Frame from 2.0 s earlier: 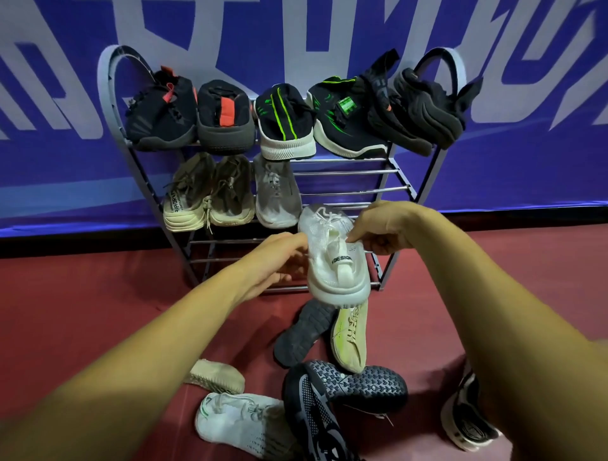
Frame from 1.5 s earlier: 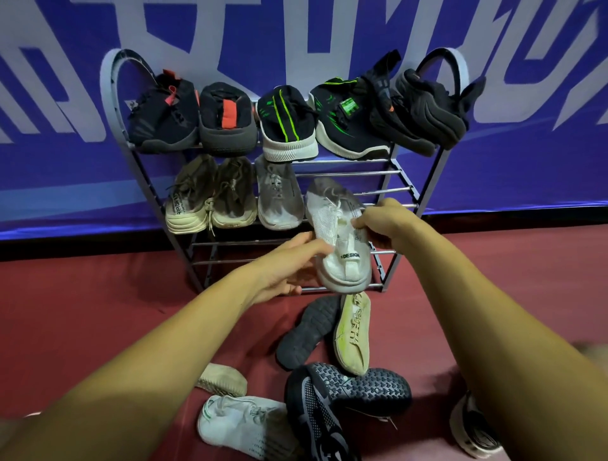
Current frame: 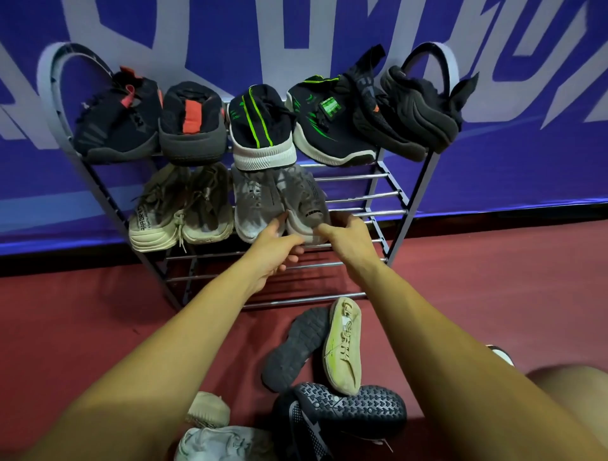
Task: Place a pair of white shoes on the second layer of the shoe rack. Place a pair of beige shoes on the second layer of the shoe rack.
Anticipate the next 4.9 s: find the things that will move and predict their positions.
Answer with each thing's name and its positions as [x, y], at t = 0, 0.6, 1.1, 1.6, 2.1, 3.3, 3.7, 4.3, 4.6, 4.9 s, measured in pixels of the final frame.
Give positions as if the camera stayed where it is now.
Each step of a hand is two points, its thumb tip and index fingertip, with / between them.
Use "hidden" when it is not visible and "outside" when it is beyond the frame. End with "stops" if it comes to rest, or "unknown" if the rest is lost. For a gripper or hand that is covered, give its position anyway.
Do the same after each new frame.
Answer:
beige sneaker: [343, 345] [343, 345] [344, 343] [343, 341] [349, 343] [353, 218] [347, 202] [347, 197] [346, 196] [344, 193]
left hand: [305, 235]/[289, 210] [309, 303]/[311, 286] [325, 345]/[321, 335] [331, 364]/[327, 352] [326, 358]/[329, 342] [359, 256]/[334, 219] [363, 227]/[352, 224] [360, 224]/[347, 212] [351, 243]/[336, 202] [328, 257]/[324, 217]
right hand: [316, 229]/[317, 223] [328, 303]/[334, 301] [339, 353]/[349, 345] [352, 371]/[356, 368] [349, 375]/[351, 373] [369, 251]/[371, 242] [361, 229]/[368, 220] [369, 223]/[375, 209] [370, 218]/[373, 219] [350, 250]/[355, 254]

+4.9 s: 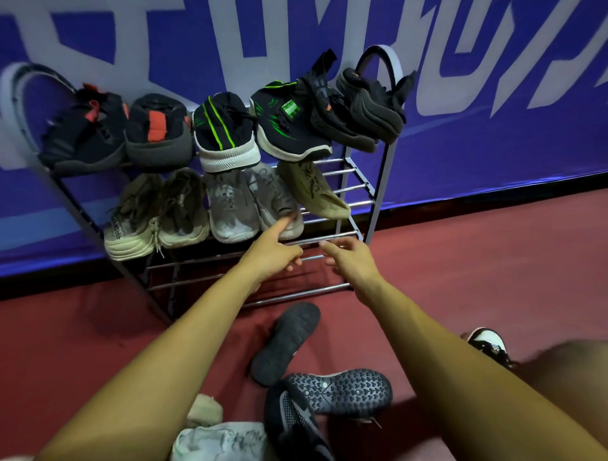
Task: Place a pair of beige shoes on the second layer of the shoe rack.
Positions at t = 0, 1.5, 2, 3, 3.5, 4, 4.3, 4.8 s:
beige sneaker: [203, 411] [203, 411] [203, 411] [203, 411] [203, 411] [136, 407] [137, 404] [181, 386]
black sneaker with gray stripes: [295, 423] [307, 441] [306, 376] [296, 441] [271, 443] stops
left hand: [300, 249]/[293, 212] [278, 390]/[278, 386] [291, 323]/[288, 315] [278, 370]/[276, 361] [227, 394]/[229, 382] [178, 416]/[184, 393] [176, 415]/[185, 399] [203, 377]/[207, 364]
right hand: [320, 241]/[327, 245] [300, 391]/[302, 387] [316, 331]/[321, 321] [301, 393]/[311, 380] [272, 384]/[269, 384] [201, 419]/[213, 407] [198, 419]/[207, 405] [220, 380]/[236, 385]

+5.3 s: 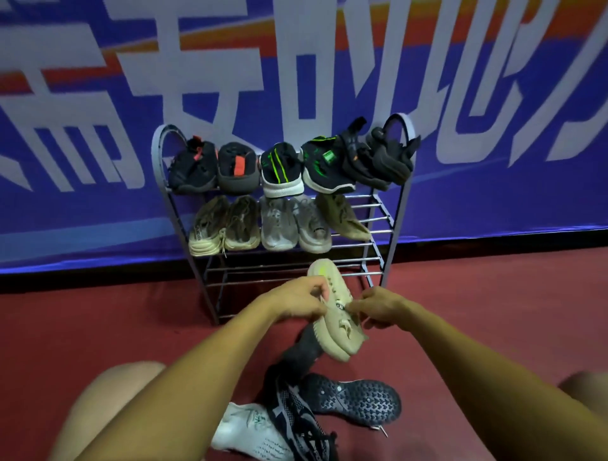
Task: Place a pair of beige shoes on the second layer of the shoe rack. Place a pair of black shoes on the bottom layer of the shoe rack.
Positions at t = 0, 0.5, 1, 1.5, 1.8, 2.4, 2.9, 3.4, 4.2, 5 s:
beige sneaker: [335, 309] [362, 248] [383, 218] [375, 213] [374, 212] [375, 207] stops
black sneaker with gray stripes: [298, 421] [298, 421] [298, 421] [298, 421] [298, 421] [298, 421] [298, 421] [296, 409] [276, 360] [223, 278]
left hand: [319, 314]/[327, 303] [339, 256]/[345, 246] [374, 218]/[372, 203] [374, 222]/[363, 209] [377, 228]/[365, 210] [327, 270]/[328, 256] [276, 347]/[275, 336] [279, 411]/[269, 412] [276, 358]/[257, 354] [215, 290]/[217, 282]
right hand: [346, 308]/[357, 320] [372, 242]/[382, 247] [389, 216]/[388, 222] [379, 228]/[385, 214] [379, 225]/[388, 212] [340, 270]/[352, 274] [312, 344]/[318, 349] [302, 409]/[306, 408] [283, 346]/[289, 352] [243, 289]/[239, 273]

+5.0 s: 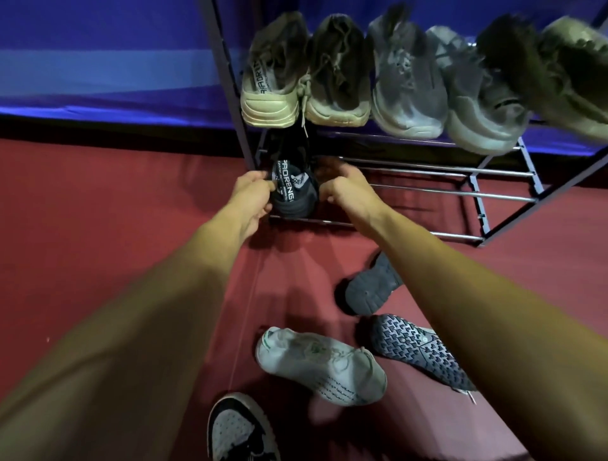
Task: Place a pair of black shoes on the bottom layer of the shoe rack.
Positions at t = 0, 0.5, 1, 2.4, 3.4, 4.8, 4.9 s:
black sneaker with gray stripes: [374, 283] [374, 283] [374, 283] [384, 276] [408, 298] [395, 267] [397, 268]
left hand: [274, 187]/[277, 176] [278, 162]/[277, 154] [276, 189]/[270, 174] [367, 274]/[360, 263] [421, 310]/[417, 283] [361, 251]/[363, 257] [364, 252]/[365, 257]
right hand: [321, 196]/[314, 168] [299, 181]/[308, 182] [310, 190]/[318, 191] [385, 290]/[396, 285] [420, 278]/[409, 302] [444, 280]/[400, 278] [452, 266]/[407, 280]

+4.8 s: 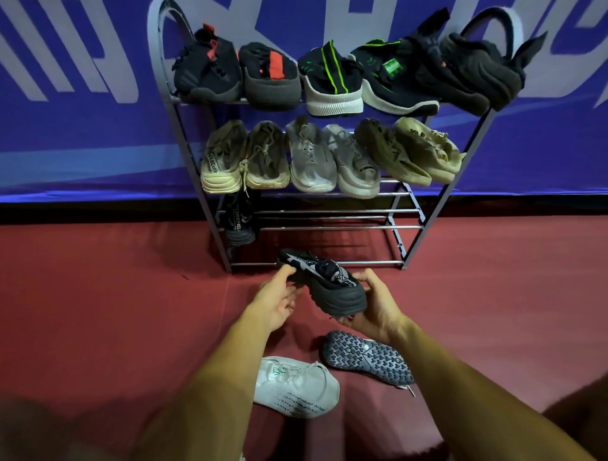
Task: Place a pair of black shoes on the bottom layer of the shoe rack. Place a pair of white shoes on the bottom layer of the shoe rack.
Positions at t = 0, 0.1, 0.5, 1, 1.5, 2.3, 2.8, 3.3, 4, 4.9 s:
black sneaker with gray stripes: [323, 281] [324, 281] [307, 265] [331, 263] [307, 247] [275, 216] stops
white knit sneaker with patterned sole: [369, 358] [369, 358] [369, 358] [369, 358] [369, 358] [369, 358] [369, 358] [369, 358] [374, 353] [356, 291]
left hand: [297, 272]/[300, 278] [299, 273]/[301, 277] [300, 275]/[292, 273] [282, 261]/[288, 268] [299, 284]/[288, 263] [283, 239]/[267, 219] [279, 246]/[272, 231] [349, 327]/[354, 323] [360, 345]/[355, 337] [320, 296]/[318, 287]
right hand: [346, 279]/[327, 288] [352, 270]/[329, 287] [354, 275]/[339, 289] [359, 266]/[371, 269] [324, 252]/[326, 244] [288, 232]/[290, 226] [295, 250]/[298, 249] [348, 333]/[354, 330] [375, 349]/[374, 340] [361, 298]/[369, 291]

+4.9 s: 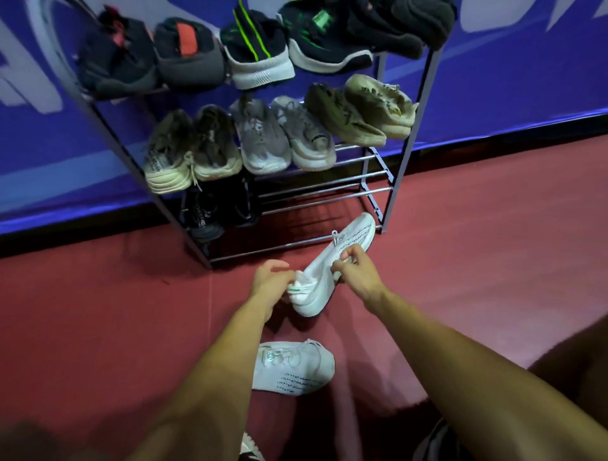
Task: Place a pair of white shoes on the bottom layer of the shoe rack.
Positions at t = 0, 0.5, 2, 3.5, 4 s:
white knit sneaker with patterned sole: [330, 265] [302, 243] [279, 195] stops
white knit sneaker: [289, 367] [289, 367] [289, 367] [298, 347] [332, 297]
left hand: [295, 277]/[292, 269] [293, 266]/[299, 263] [283, 226]/[270, 215] [300, 329]/[306, 326] [340, 282]/[339, 274]
right hand: [335, 271]/[342, 263] [315, 238]/[322, 227] [287, 223]/[296, 207] [311, 331]/[310, 331] [355, 282]/[352, 283]

